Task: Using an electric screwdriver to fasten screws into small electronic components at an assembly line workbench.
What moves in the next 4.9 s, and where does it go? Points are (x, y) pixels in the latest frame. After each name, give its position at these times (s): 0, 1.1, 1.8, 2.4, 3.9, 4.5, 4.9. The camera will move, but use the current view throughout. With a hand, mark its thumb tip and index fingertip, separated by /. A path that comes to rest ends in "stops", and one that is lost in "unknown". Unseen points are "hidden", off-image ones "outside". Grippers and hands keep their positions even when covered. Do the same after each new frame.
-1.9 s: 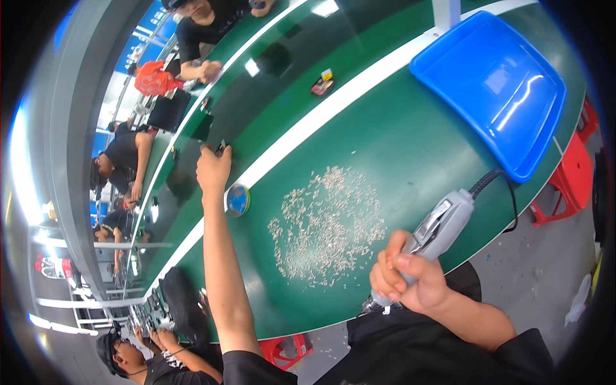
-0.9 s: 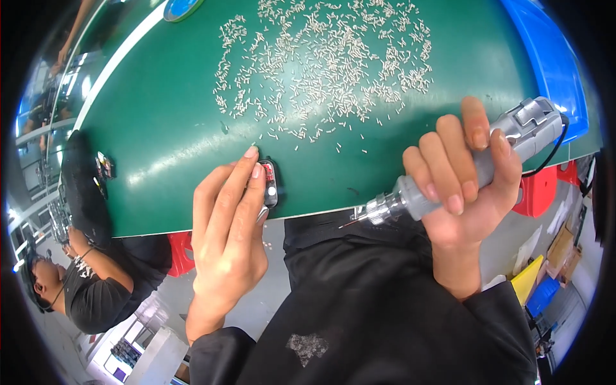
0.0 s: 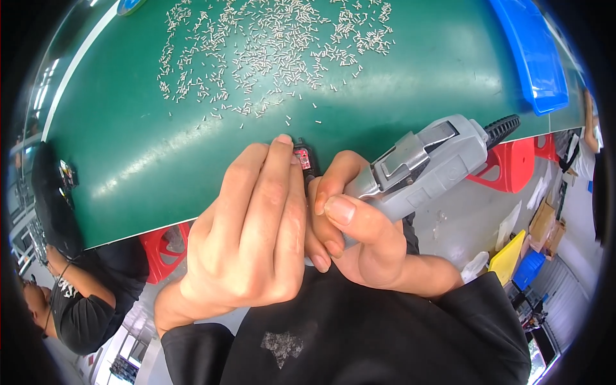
grey electric screwdriver: (395, 183) (430, 101) (378, 108) (472, 89) (478, 148) (487, 145) (475, 124)
small black electronic component: (303, 164) (326, 172) (326, 166) (80, 191) stops
tiny silver screw: hidden hidden hidden hidden (335, 197) (356, 188) (355, 172)
left hand: (284, 175)/(281, 159) (287, 204)/(299, 159) (296, 202)/(302, 161) (144, 178)/(129, 157) (327, 199)/(319, 187) (340, 191)/(336, 178) (327, 172)/(332, 165)

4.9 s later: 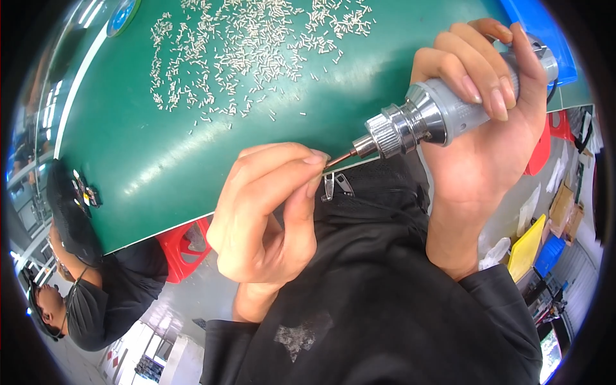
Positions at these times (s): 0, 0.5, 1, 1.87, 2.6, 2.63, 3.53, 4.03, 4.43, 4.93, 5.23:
grey electric screwdriver: (467, 101) (490, 84) (492, 77) (509, 87) (408, 201) (399, 200) (489, 183) (429, 87) (380, 75) (322, 100) (450, 17)
small black component with battery: hidden hidden hidden (75, 106) (291, 182) (290, 180) (297, 170) (298, 172) (297, 171) (292, 172) (301, 186)
tiny silver screw: (325, 167) (331, 171) (338, 142) hidden hidden hidden hidden hidden hidden hidden hidden
left hand: (310, 168)/(308, 160) (319, 174)/(313, 147) (104, 12)/(96, 16) (94, 133)/(88, 98) (268, 198)/(267, 160) (270, 196)/(268, 158) (278, 204)/(282, 157) (286, 203)/(281, 161) (284, 201)/(281, 162) (281, 202)/(273, 164) (279, 207)/(280, 167)
right hand: (524, 39)/(515, 47) (510, 42)/(504, 47) (491, 51)/(480, 63) (503, 55)/(486, 67) (357, 201)/(347, 209) (347, 207)/(342, 210) (579, 144)/(524, 166) unknown

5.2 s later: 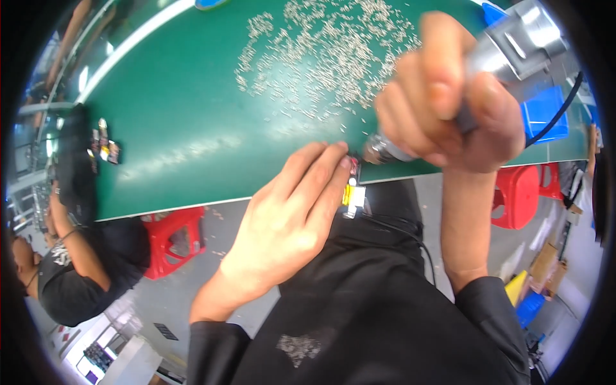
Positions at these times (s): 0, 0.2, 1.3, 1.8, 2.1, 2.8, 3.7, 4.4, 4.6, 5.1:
grey electric screwdriver: (472, 91) (491, 126) (479, 139) (489, 165) (489, 169) (493, 173) (503, 137) (495, 134) (502, 136) (478, 138)
small black component with battery: (352, 176) (198, 153) (113, 165) stops
small black electronic component: hidden hidden hidden hidden hidden hidden outside outside outside (257, 138)
tiny silver screw: hidden hidden hidden (375, 196) (379, 199) (406, 188) (417, 161) (442, 163) (424, 166) (392, 172)
left hand: (319, 197)/(335, 161) (198, 169)/(190, 138) (307, 167)/(305, 169) (373, 197)/(359, 196) (383, 198)/(368, 196) (378, 190)/(374, 193) (316, 137)/(312, 140) outside outside (235, 189)/(244, 148)
right hand: (516, 87)/(464, 100) (532, 102)/(511, 112) (514, 103)/(504, 115) (560, 123)/(550, 133) (560, 127)/(552, 136) (559, 141)/(549, 148) (510, 122)/(500, 129) (491, 127)/(484, 134) (498, 125)/(490, 133) (513, 111)/(506, 115)

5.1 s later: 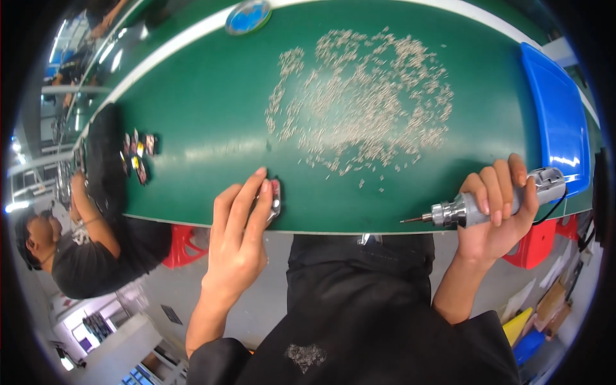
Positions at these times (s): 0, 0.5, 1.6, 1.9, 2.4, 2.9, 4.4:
grey electric screwdriver: (493, 200) (413, 249) (435, 251) (483, 245) (465, 213) (417, 217) (499, 194)
small black electronic component: (274, 197) (325, 217) (372, 232) (372, 234) (371, 233) (360, 231) (160, 158)
tiny silver screw: (402, 221) (314, 289) hidden hidden hidden hidden hidden
left hand: (256, 216)/(267, 183) (304, 218)/(313, 198) (345, 240)/(350, 216) (341, 247)/(357, 220) (344, 242)/(357, 219) (338, 243)/(350, 221) (260, 108)/(267, 99)
right hand: (534, 175)/(525, 181) (402, 252)/(393, 254) (403, 260)/(397, 255) (555, 235)/(526, 241) (556, 182)/(494, 193) (461, 168)/(426, 185) (528, 169)/(515, 182)

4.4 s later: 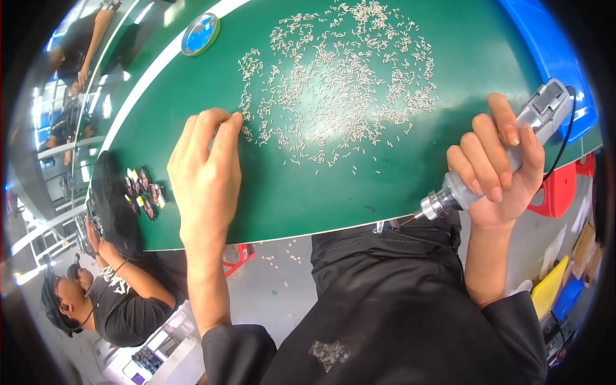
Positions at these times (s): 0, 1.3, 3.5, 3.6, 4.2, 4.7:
grey electric screwdriver: (501, 159) (490, 198) (487, 190) (485, 189) (477, 190) (514, 161)
tiny silver screw: hidden (363, 232) (376, 231) (375, 231) (369, 229) (389, 216)
left hand: (232, 128)/(234, 118) (357, 232)/(355, 227) (372, 235)/(367, 226) (372, 234)/(366, 225) (369, 223)/(359, 223) (376, 213)/(368, 200)
right hand: (527, 122)/(516, 141) (556, 138)/(543, 163) (553, 136)/(545, 150) (552, 135)/(544, 150) (545, 139)/(533, 155) (530, 126)/(517, 139)

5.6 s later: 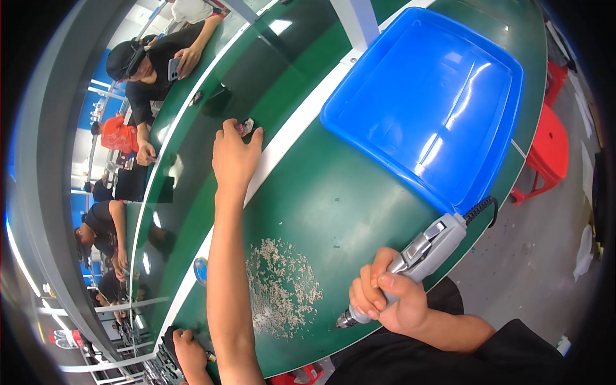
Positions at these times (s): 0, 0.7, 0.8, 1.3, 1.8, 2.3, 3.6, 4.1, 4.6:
grey electric screwdriver: (409, 268) (389, 290) (383, 296) (339, 363) (345, 361) (307, 363) (259, 369) (381, 286) (393, 286)
small black electronic component: (244, 128) (233, 324) (249, 350) (297, 359) (308, 363) (302, 366) (290, 365) (212, 352) (212, 352)
left hand: (254, 133)/(234, 124) (235, 333)/(229, 311) (255, 358)/(246, 338) (304, 361)/(296, 349) (319, 357)/(308, 351) (317, 366)/(307, 353) (317, 357)/(304, 346) (258, 345)/(235, 337) (255, 307)/(252, 302)
right hand: (387, 276)/(382, 282) (394, 269)/(387, 280) (395, 266)/(387, 281) (331, 362)/(334, 364) (333, 362)/(333, 363) (281, 371)/(284, 367) (248, 371)/(262, 365) (378, 265)/(380, 272) (398, 263)/(391, 279)

